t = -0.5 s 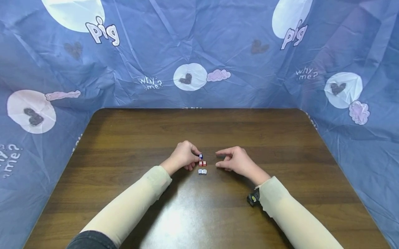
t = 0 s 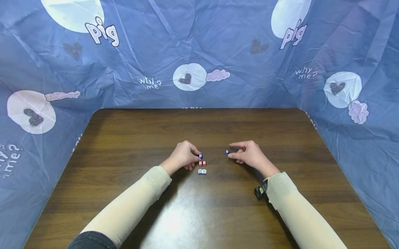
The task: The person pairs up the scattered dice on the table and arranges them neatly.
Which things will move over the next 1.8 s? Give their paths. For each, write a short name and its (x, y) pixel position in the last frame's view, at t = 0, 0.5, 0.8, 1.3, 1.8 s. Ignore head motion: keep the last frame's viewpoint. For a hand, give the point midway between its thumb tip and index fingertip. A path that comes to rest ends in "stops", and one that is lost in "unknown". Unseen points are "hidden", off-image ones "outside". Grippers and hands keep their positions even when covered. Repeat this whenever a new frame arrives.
small blue die: (227, 152) (227, 153) (227, 152) (226, 153) (212, 155)
right hand: (226, 150) (224, 151) (223, 152) (222, 153) (209, 154)

